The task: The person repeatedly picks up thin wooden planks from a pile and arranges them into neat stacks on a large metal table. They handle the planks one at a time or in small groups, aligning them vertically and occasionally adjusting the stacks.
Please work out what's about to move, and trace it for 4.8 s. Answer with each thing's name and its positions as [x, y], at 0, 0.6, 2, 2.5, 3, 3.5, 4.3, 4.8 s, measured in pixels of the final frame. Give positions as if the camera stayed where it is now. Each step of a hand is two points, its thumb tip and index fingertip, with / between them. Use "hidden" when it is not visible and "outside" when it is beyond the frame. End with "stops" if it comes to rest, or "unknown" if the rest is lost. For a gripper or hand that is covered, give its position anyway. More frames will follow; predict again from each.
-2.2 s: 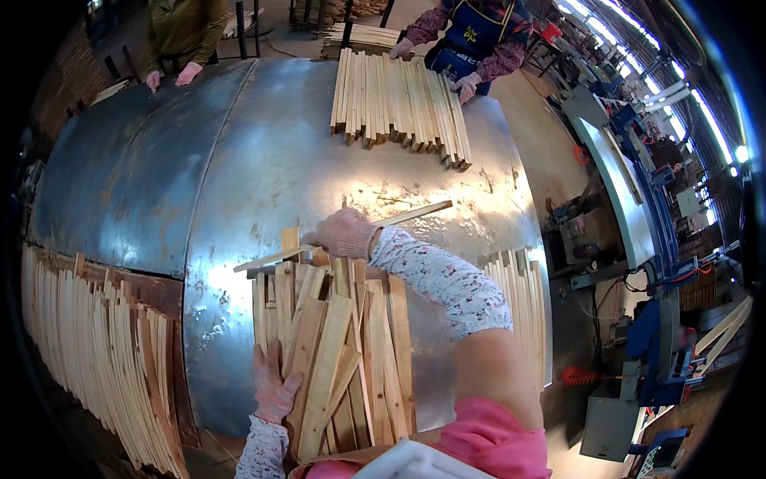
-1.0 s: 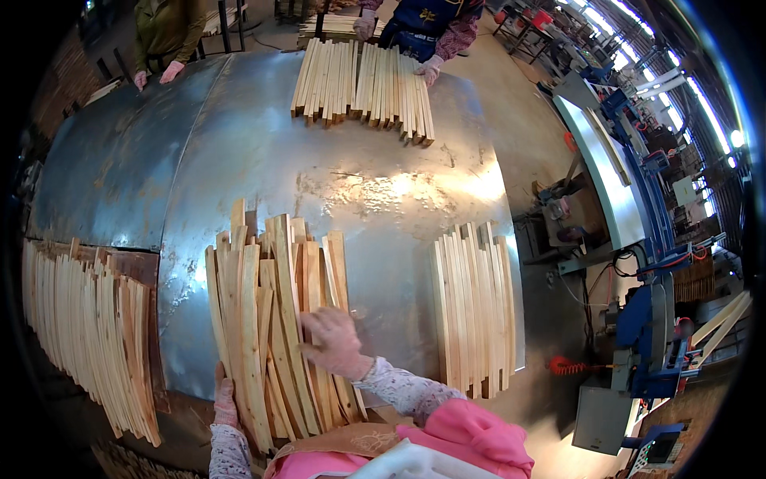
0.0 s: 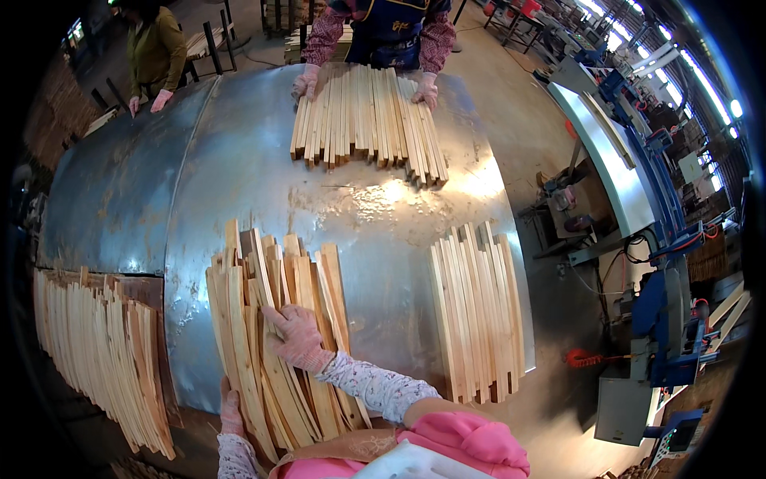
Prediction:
long flat wooden plank: [270, 321] [270, 304] [265, 316] stops
left hand: [232, 392]/[228, 371] [230, 390]/[230, 373] [228, 386]/[232, 374] [227, 385]/[231, 375] [227, 383]/[236, 376] [228, 384]/[232, 375] [231, 373]/[222, 361] [226, 369]/[224, 362]
right hand: [269, 334]/[266, 304] [263, 312]/[266, 282] [245, 318]/[242, 291] [244, 317]/[242, 290] [352, 438]/[279, 461] [403, 462]/outside [346, 287]/[353, 264] [348, 286]/[354, 263]

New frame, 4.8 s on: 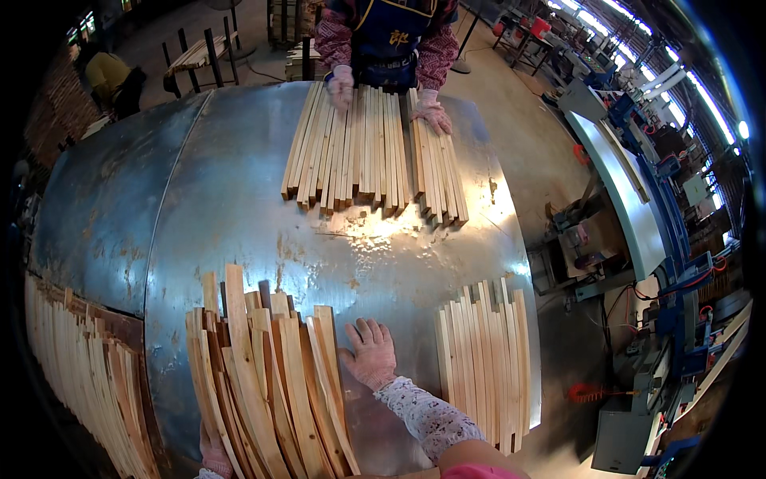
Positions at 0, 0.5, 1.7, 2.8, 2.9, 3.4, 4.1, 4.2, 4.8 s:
pile of wooden planks: [269, 389] [271, 387] [274, 405] [265, 401] [266, 401] [263, 403] [268, 396] stops
long flat wooden plank: [248, 377] [248, 377] [248, 377] [262, 402] stops
right hand: [343, 348]/[351, 324] [345, 347]/[353, 323] [234, 267]/[252, 230] [186, 300]/[193, 270] [185, 301]/[193, 271] [189, 305]/[196, 283] [233, 299]/[237, 295] [234, 305]/[241, 305] [362, 341]/[366, 314]

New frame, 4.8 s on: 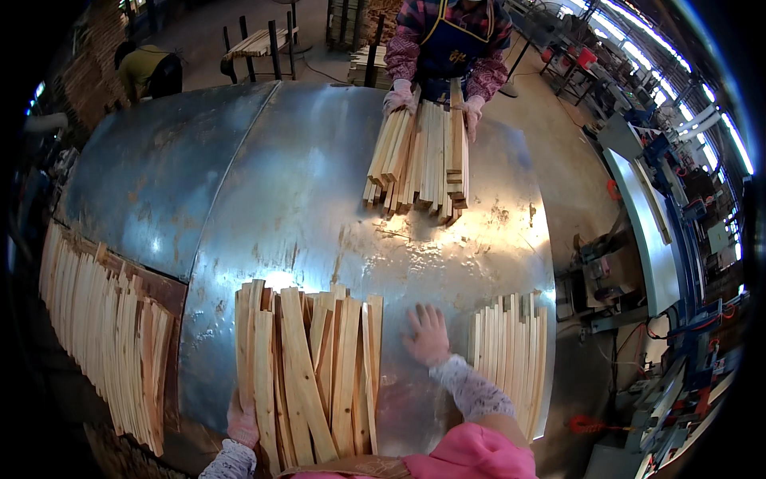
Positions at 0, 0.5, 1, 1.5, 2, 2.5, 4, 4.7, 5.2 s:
left hand: [250, 394]/[242, 385] [247, 397]/[243, 386] [249, 395]/[239, 387] [247, 398]/[239, 386] [248, 396]/[238, 384] [247, 396]/[238, 384] [236, 388]/[231, 379] [243, 390]/[234, 378] [236, 382]/[236, 378]

